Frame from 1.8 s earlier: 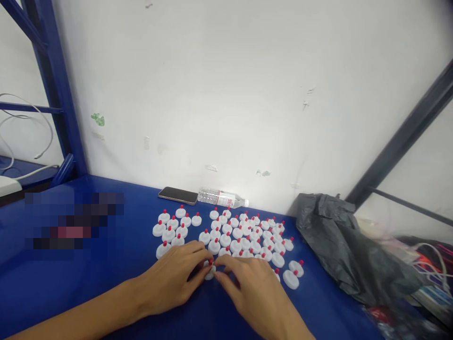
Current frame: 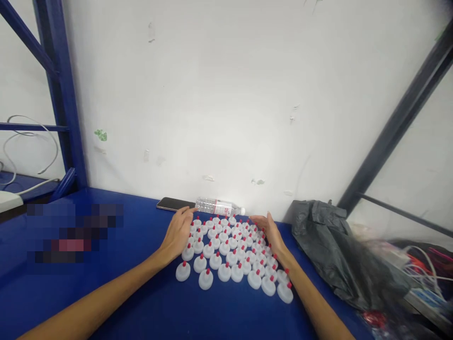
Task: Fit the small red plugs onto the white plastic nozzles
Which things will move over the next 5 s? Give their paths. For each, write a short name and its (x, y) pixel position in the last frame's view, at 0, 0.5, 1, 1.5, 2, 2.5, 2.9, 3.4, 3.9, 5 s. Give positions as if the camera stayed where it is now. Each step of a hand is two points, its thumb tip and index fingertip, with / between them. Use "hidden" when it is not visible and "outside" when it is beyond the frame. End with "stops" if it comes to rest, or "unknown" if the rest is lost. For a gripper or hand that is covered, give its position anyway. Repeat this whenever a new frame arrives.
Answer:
left hand: (189, 213)/(196, 210) (197, 218)/(202, 214) (203, 230)/(210, 220) stops
right hand: (272, 211)/(250, 221) (270, 214)/(251, 225) (250, 222)/(243, 222) (242, 236)/(240, 237) (241, 234)/(233, 237) (239, 236)/(233, 235) (243, 232)/(235, 234) (243, 236)/(238, 236) (246, 230)/(242, 231) (247, 228)/(242, 230)

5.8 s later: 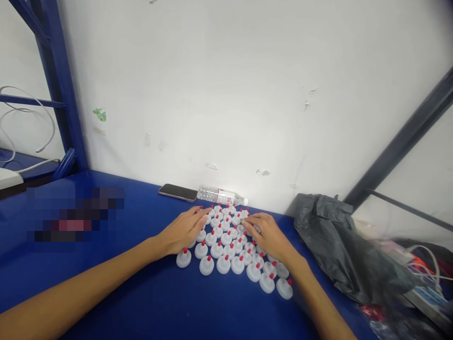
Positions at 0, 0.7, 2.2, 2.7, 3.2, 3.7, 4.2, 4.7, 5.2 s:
left hand: (205, 218)/(211, 209) (204, 217)/(211, 209) (208, 219)/(214, 208) (194, 204)/(201, 202) (196, 206)/(206, 208) (194, 204)/(203, 207) (194, 205)/(203, 210) (196, 207)/(205, 209) (199, 212)/(208, 212)
right hand: (245, 223)/(240, 224) (262, 211)/(249, 214) (248, 217)/(242, 217) (249, 217)/(242, 217) (249, 218)/(242, 218) (249, 218)/(242, 218) (249, 216)/(242, 217) (250, 217)/(241, 218) (257, 211)/(247, 215)

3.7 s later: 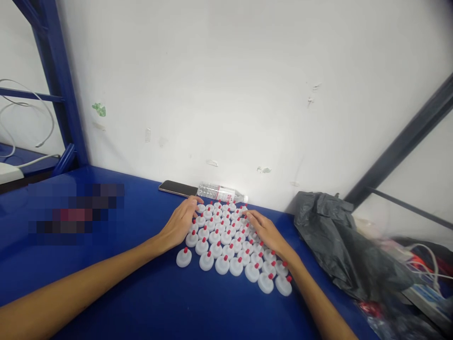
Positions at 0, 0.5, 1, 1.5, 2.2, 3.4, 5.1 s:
pile of white nozzles with red plugs: (231, 243) (231, 243) (231, 242) (232, 243) (235, 242) (233, 241) (226, 235)
left hand: (193, 200)/(202, 204) (193, 201)/(202, 206) (195, 203)/(204, 206) (198, 208)/(207, 208) (216, 242)/(228, 238) (206, 214)/(211, 207) (201, 211)/(210, 204)
right hand: (248, 214)/(241, 215) (248, 213)/(241, 214) (249, 213)/(240, 214) (256, 208)/(246, 212) (280, 202)/(264, 208) (260, 204)/(244, 214) unknown

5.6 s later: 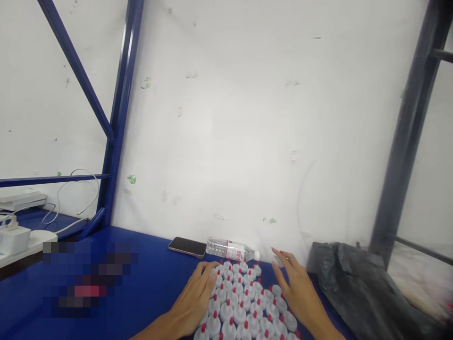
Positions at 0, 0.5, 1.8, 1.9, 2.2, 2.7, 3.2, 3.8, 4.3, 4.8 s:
right hand: (276, 264)/(271, 249) (275, 266)/(267, 254) (279, 267)/(273, 261) stops

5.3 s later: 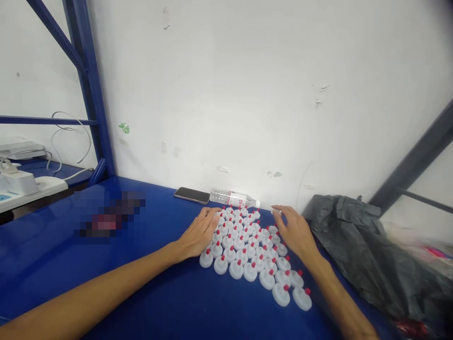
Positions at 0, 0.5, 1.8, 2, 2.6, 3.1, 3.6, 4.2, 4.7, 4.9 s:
left hand: (216, 215)/(222, 211) (217, 216)/(222, 211) (216, 216)/(223, 212) (216, 216)/(223, 211) (217, 216)/(222, 211) (217, 216)/(223, 212) (217, 216)/(223, 211) (217, 216)/(223, 211) (218, 215)/(224, 205) (235, 239)/(239, 224)
right hand: (276, 212)/(272, 208) (275, 213)/(271, 207) (274, 213)/(269, 208) (274, 214)/(269, 207) (275, 212)/(274, 203) (271, 214)/(270, 213) (281, 211)/(276, 217) (281, 214)/(275, 218) (274, 210)/(268, 203) (259, 223)/(251, 205)

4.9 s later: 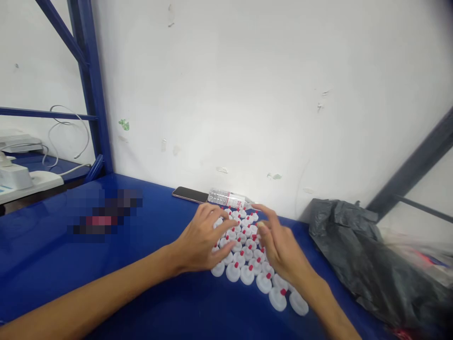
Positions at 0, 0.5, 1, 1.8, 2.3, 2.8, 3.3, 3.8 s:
left hand: (233, 241)/(237, 225) (233, 247)/(226, 260) (196, 214)/(200, 218) (193, 220)/(197, 222) (195, 213)/(198, 216) (205, 236)/(210, 234) (196, 206)/(187, 223) (189, 217)/(189, 217)
right hand: (258, 226)/(250, 207) (249, 238)/(236, 219) (286, 215)/(282, 216) (275, 224)/(274, 227) (278, 214)/(277, 216) (199, 232)/(201, 211) (229, 219)/(230, 205) (269, 211)/(269, 216)

